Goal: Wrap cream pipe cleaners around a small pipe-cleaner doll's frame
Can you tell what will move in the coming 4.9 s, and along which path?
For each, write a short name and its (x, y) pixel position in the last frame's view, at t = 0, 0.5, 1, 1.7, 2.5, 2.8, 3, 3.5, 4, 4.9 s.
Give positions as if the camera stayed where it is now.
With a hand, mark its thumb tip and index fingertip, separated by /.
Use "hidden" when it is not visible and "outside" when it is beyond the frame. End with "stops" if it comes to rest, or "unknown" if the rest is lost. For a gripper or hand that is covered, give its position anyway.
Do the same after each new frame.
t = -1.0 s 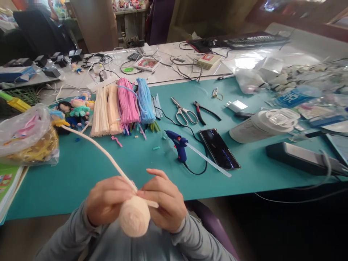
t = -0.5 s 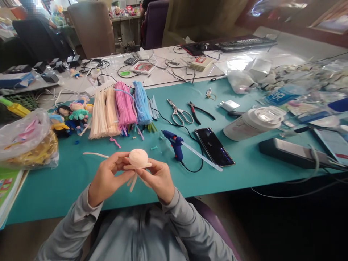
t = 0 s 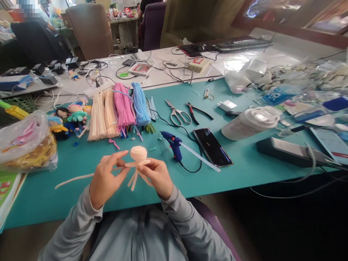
cream pipe-cleaner doll: (138, 162) (136, 160) (135, 160) (135, 164) (133, 164) (130, 164) (129, 164) (127, 161) (123, 155) (122, 160)
long cream pipe cleaner: (91, 175) (84, 176) (64, 176) (63, 179) (67, 186) (95, 207) (91, 210) (99, 210) (112, 213) (159, 126)
left hand: (127, 165)/(128, 153) (127, 165)/(134, 157) (127, 173)/(123, 165) (128, 167)/(121, 160) (126, 164)/(124, 158) (131, 167)/(127, 157) (132, 167)/(127, 156) (130, 163)/(124, 152) (126, 155)/(118, 150) (125, 160)/(114, 153)
right hand: (136, 164)/(138, 170) (134, 162)/(137, 168) (132, 162)/(133, 167) (131, 167)/(129, 167) (133, 167)/(133, 170) (132, 168)/(134, 170) (132, 169)/(134, 165) (136, 161)/(139, 159) (124, 173)/(121, 176) (132, 152)/(133, 154)

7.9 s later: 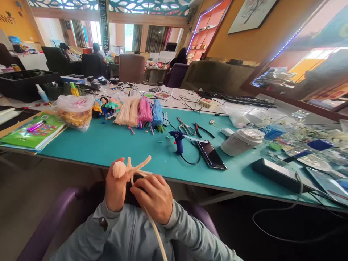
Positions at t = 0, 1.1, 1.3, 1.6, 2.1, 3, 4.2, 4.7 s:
cream pipe-cleaner doll: (127, 170) (136, 181) (136, 182) (137, 184) stops
long cream pipe cleaner: (152, 221) (223, 208) (223, 192) (217, 178) (220, 182) (209, 172) stops
left hand: (133, 168)/(123, 159) (144, 182)/(134, 172) (143, 184)/(134, 172) (144, 187)/(135, 174) (144, 187)/(136, 176) (143, 188)/(135, 172) (142, 182)/(137, 173) (143, 189)/(134, 175)
right hand: (135, 187)/(131, 190) (146, 178)/(149, 183) stops

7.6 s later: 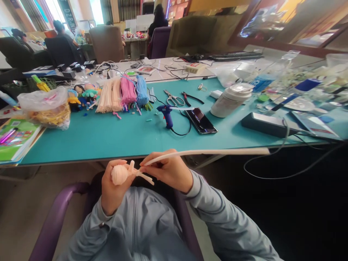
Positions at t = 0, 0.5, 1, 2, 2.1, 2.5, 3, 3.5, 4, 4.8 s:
cream pipe-cleaner doll: (128, 173) (135, 181) (127, 173) (117, 164) (118, 165) (124, 166) (132, 178) stops
long cream pipe cleaner: (201, 152) (199, 149) (170, 146) (166, 167) (169, 169) (174, 155) (169, 141) (155, 140) (154, 137) (154, 137)
left hand: (136, 171)/(126, 164) (140, 183)/(132, 170) (131, 174)/(125, 163) (123, 159)/(114, 160) (124, 159)/(115, 160) (121, 168)/(123, 161) (133, 170)/(127, 159) (131, 167)/(122, 157) stops
right hand: (137, 167)/(141, 168) (143, 173)/(146, 172) (135, 167)/(142, 166) (125, 172)/(133, 168) (125, 171)/(132, 165) (131, 162)/(136, 164) (134, 169)/(136, 168) (132, 168)/(135, 165) (129, 173)/(130, 171) (131, 171)/(132, 172)

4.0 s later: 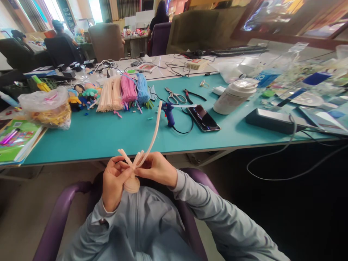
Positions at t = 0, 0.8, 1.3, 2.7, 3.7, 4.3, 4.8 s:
long cream pipe cleaner: (155, 136) (155, 136) (157, 135) (164, 143) stops
right hand: (131, 172)/(132, 171) (133, 171)/(133, 172) (130, 171)/(133, 171) (136, 160)/(136, 162) (131, 163)/(133, 165) (133, 160)/(133, 164) (135, 160)/(138, 164)

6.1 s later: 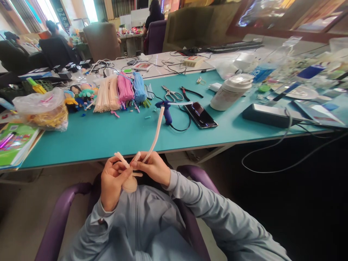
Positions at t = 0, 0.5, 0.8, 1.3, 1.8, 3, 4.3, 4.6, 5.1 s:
cream pipe-cleaner doll: (129, 174) (128, 172) (129, 172) (128, 173) (128, 176) (126, 172) (139, 188) (134, 190) (131, 179)
long cream pipe cleaner: (156, 138) (162, 142) (163, 144) (161, 143) (155, 141) (162, 144) (152, 150) (171, 150) (175, 158)
left hand: (131, 166)/(119, 158) (130, 165)/(119, 158) (130, 165)/(119, 159) (131, 166)/(119, 157) (132, 168)/(121, 157) (127, 166)/(116, 156) (143, 185)/(134, 169) (134, 180)/(127, 165) (130, 169)/(121, 158)
right hand: (129, 163)/(132, 167) (132, 161)/(129, 164) (137, 161)/(131, 163) (135, 161)/(131, 165) (131, 161)/(135, 164) (133, 167)/(136, 166) (142, 184)/(145, 175) (134, 178)/(138, 176) (134, 174)/(136, 175)

